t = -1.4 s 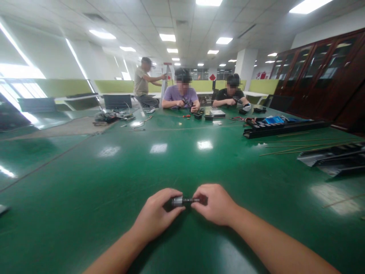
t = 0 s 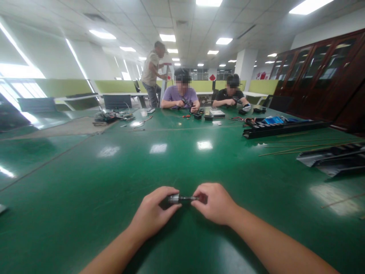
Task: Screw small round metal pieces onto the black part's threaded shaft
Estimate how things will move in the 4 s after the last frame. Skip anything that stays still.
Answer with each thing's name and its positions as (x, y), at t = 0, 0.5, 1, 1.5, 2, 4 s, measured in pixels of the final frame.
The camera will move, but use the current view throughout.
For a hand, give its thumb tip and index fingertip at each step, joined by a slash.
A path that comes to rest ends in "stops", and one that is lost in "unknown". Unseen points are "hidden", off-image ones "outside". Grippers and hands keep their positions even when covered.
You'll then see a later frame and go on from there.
black part with silver collar and threaded shaft: (175, 199) (174, 197) (173, 197) (172, 197) (169, 192) hidden
stack of small round metal pieces: (194, 199) (194, 197) (195, 197) (195, 197) (196, 199) (184, 204)
left hand: (178, 204)/(179, 194) (177, 203)/(177, 193) (176, 203)/(177, 193) (176, 201)/(176, 191) (173, 198)/(173, 188) (146, 216)/(151, 195)
right hand: (194, 202)/(195, 201) (194, 203)/(195, 201) (195, 202)/(195, 201) (195, 202)/(196, 201) (194, 205)/(195, 203) (183, 210)/(179, 210)

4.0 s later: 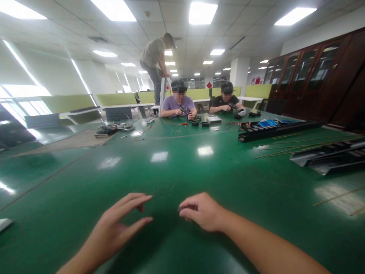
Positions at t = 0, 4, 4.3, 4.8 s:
black part with silver collar and threaded shaft: hidden (107, 201) (171, 202) (171, 216)
stack of small round metal pieces: (181, 209) hidden hidden (186, 215)
left hand: (145, 222)/(149, 201) (118, 201)/(113, 196) (173, 207)/(177, 199) (172, 220)/(174, 213)
right hand: (180, 215)/(177, 216) (180, 227)/(179, 222) (188, 215)/(186, 209) (186, 223)/(183, 211)

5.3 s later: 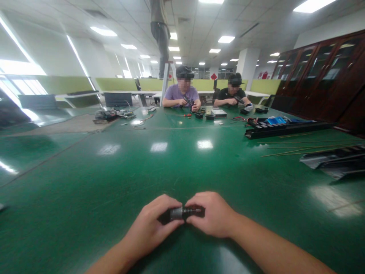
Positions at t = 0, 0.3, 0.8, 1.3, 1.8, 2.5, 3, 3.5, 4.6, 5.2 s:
black part with silver collar and threaded shaft: (177, 213) (178, 214) (177, 211) (177, 210) (177, 211) (177, 210) (176, 209) (175, 209) (174, 207) (173, 206)
left hand: (181, 220)/(182, 211) (181, 220)/(183, 209) (181, 217)/(181, 207) (180, 216)/(181, 207) (180, 217)/(181, 206) (179, 216)/(180, 206) (179, 217)/(180, 206) (178, 216)/(178, 205) (177, 214)/(178, 202) (177, 213)/(177, 202)
right hand: (189, 221)/(185, 212) (189, 220)/(185, 214) (189, 217)/(186, 212) (189, 218)/(187, 213) (188, 217)/(188, 213) (189, 216)/(188, 212) (190, 217)/(189, 212) (189, 215)/(190, 211) (191, 211)/(191, 209) (191, 211)/(192, 209)

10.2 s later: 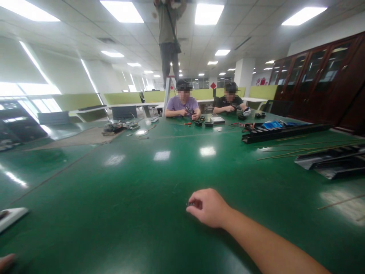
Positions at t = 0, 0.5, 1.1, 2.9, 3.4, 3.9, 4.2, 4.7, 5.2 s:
black part with silver collar and threaded shaft: hidden (13, 263) (13, 263) hidden (176, 198) (176, 205) stops
stack of small round metal pieces: (190, 204) (187, 215) hidden hidden hidden (192, 204) stops
right hand: (188, 210)/(189, 207) (183, 226)/(181, 219) (186, 239)/(180, 227) (184, 243)/(181, 231) (191, 212)/(188, 197) (189, 213)/(187, 204) (189, 212)/(188, 208) stops

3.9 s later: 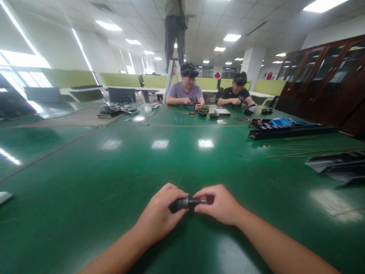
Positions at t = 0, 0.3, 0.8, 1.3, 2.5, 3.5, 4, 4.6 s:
right hand: (195, 210)/(192, 200) (195, 209)/(193, 204) (195, 210)/(196, 207) (196, 210)/(196, 206) (197, 209)/(197, 205) stops

